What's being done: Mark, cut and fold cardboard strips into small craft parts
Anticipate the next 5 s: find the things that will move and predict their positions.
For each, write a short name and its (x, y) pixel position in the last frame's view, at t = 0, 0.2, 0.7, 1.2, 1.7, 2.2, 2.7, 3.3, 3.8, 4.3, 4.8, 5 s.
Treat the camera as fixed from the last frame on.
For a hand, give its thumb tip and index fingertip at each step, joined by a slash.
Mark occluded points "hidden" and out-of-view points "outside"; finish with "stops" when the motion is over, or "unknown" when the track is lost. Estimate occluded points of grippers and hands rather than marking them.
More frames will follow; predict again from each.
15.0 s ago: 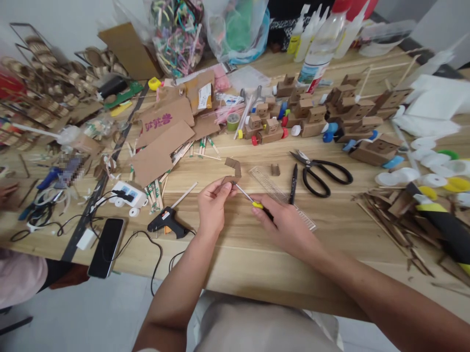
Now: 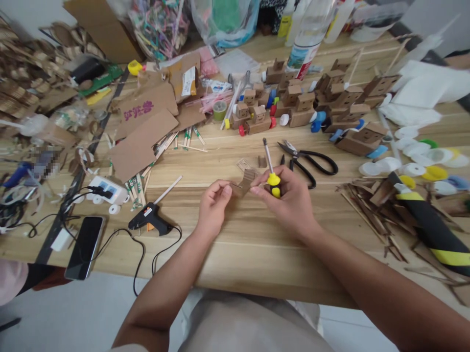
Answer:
small bent cardboard strip: (244, 184) (243, 198) (232, 198) (233, 189) (237, 187) (240, 181) (212, 173) stops
yellow and black screwdriver: (273, 179) (275, 171) (266, 188) (265, 186) (268, 184) (267, 186) (240, 203) stops
left hand: (234, 184)/(232, 191) (226, 179)/(222, 190) (228, 180)/(226, 181) (230, 179)/(233, 180) (229, 178)/(229, 174) (250, 192)/(253, 192) (214, 173)/(219, 174) (214, 173)/(217, 174) stops
right hand: (247, 185)/(263, 184) (252, 181)/(266, 176) (237, 205)/(257, 196) (244, 198)/(256, 192) (245, 195)/(258, 189) (244, 190)/(253, 188) (236, 207)/(226, 209) stops

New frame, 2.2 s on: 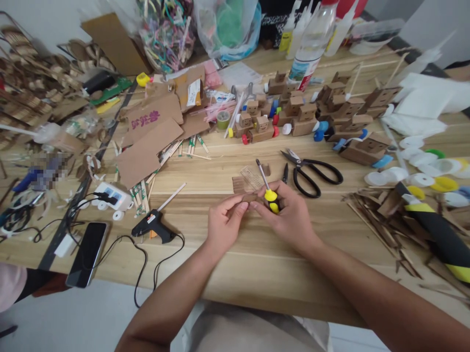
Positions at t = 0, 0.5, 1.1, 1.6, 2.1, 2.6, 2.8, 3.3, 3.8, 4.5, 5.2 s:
small bent cardboard strip: (243, 190) (215, 181) (214, 181) (211, 181) (211, 181) (213, 181) (213, 180) (212, 181) stops
yellow and black screwdriver: (270, 195) (243, 212) (244, 211) (245, 213) (245, 213) (245, 215) (245, 214) (245, 214) (245, 214) (245, 213) (241, 215)
left hand: (253, 201)/(257, 201) (218, 182)/(223, 182) (217, 182)/(221, 182) (218, 183)/(219, 185) (218, 184)/(219, 187) (216, 185)/(220, 187) (215, 183)/(219, 185) (216, 184)/(220, 186) (217, 185)/(220, 186) (215, 190)/(222, 189) (212, 191)/(218, 188)
right hand: (248, 199)/(257, 197) (240, 216)/(230, 218) (241, 217)/(227, 214) (243, 217)/(228, 215) (244, 217)/(231, 213) (242, 217)/(229, 217) (243, 218)/(230, 215) (243, 217)/(230, 217) (244, 218)/(231, 212) (241, 216)/(234, 216) (238, 214)/(224, 220)

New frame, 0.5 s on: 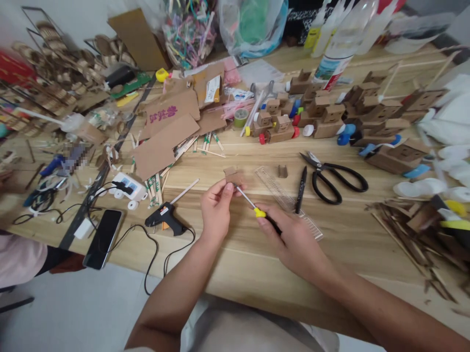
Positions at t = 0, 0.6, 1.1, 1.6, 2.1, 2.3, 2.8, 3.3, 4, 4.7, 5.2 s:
left hand: (237, 179)/(240, 180) (237, 179)/(238, 181) (237, 180)/(236, 183) (237, 181)/(236, 185) (236, 182)/(237, 185) (235, 181)/(237, 183) (236, 181)/(237, 184) (236, 183)/(237, 184) (233, 187)/(238, 187) stops

